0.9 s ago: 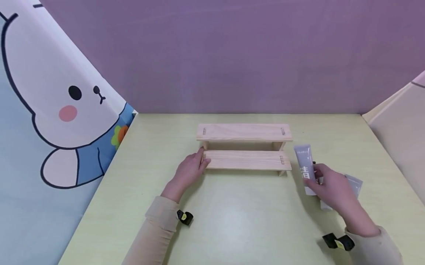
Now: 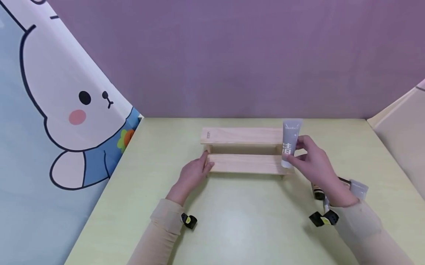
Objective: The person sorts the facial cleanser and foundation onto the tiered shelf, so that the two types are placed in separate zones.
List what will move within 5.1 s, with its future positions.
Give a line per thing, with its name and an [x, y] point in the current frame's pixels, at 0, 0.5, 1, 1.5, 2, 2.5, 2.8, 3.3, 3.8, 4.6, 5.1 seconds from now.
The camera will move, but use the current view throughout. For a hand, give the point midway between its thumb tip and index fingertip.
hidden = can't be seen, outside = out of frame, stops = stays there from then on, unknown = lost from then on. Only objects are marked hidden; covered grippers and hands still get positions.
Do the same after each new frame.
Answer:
gray cleanser tube with white cap: [290, 142] [269, 130] [244, 120] [222, 121] stops
gray cleanser tube with white cap: [359, 191] [359, 191] [359, 191] [359, 191] [359, 191] [359, 191] [359, 191] [359, 191] [359, 191] [348, 210] [348, 211]
right hand: [287, 149] [265, 137] [239, 127] [221, 127] [219, 128] [247, 140] [270, 156] [312, 176] [356, 201] [353, 206] [354, 207]

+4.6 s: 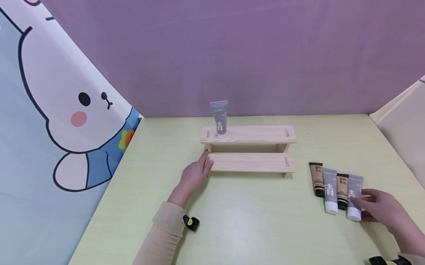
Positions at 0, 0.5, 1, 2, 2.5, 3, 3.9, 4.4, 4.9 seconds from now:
gray cleanser tube with white cap: [355, 197] [354, 198] [355, 197] [327, 158] [302, 147] [279, 127] [243, 116] stops
right hand: [356, 196] [357, 197] [358, 197] [327, 160] [304, 147] [279, 131] [241, 118] [245, 122] [284, 144]

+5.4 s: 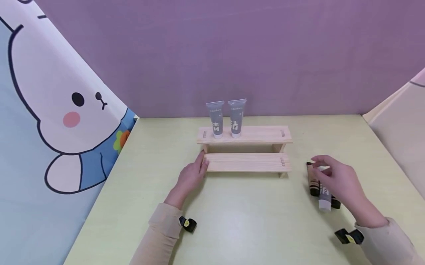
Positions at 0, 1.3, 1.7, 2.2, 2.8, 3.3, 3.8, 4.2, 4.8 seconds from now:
gray cleanser tube with white cap: [325, 193] [323, 188] [324, 185] [323, 173] [310, 150] [298, 134] [277, 121] [261, 118] [260, 118]
right hand: [311, 165] [323, 187] [325, 185] [324, 173] [311, 152] [296, 138] [274, 125] [260, 121] [266, 123]

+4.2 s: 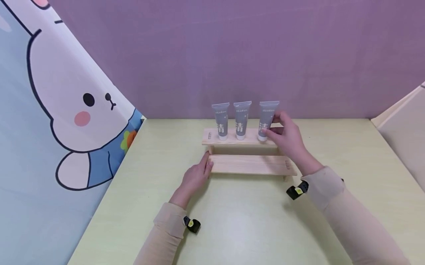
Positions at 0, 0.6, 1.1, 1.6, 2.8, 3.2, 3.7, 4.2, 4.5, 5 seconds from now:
beige foundation tube with black cap: [340, 188] [340, 188] [340, 188] [340, 188] [338, 194] [337, 190] [331, 178] [317, 168] [307, 164] [286, 156]
right hand: [264, 123] [271, 126] [302, 150] [333, 176] [341, 191] [340, 189] [333, 178] [318, 167] [307, 163] [286, 155]

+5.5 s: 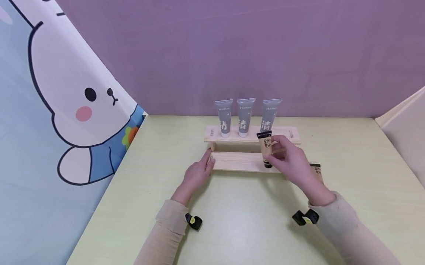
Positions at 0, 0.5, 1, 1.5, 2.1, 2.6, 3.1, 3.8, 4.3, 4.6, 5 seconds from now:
beige foundation tube with black cap: [266, 149] [241, 148] [234, 152] stops
beige foundation tube with black cap: [317, 173] [317, 173] [317, 173] [317, 173] [317, 173] [317, 173] [320, 178] [317, 176] [321, 173] [320, 169] [315, 163]
right hand: [265, 149] [240, 149] [233, 155] [241, 153] [280, 160] [307, 167] [318, 177] [316, 181] [317, 178] [315, 172] [309, 167]

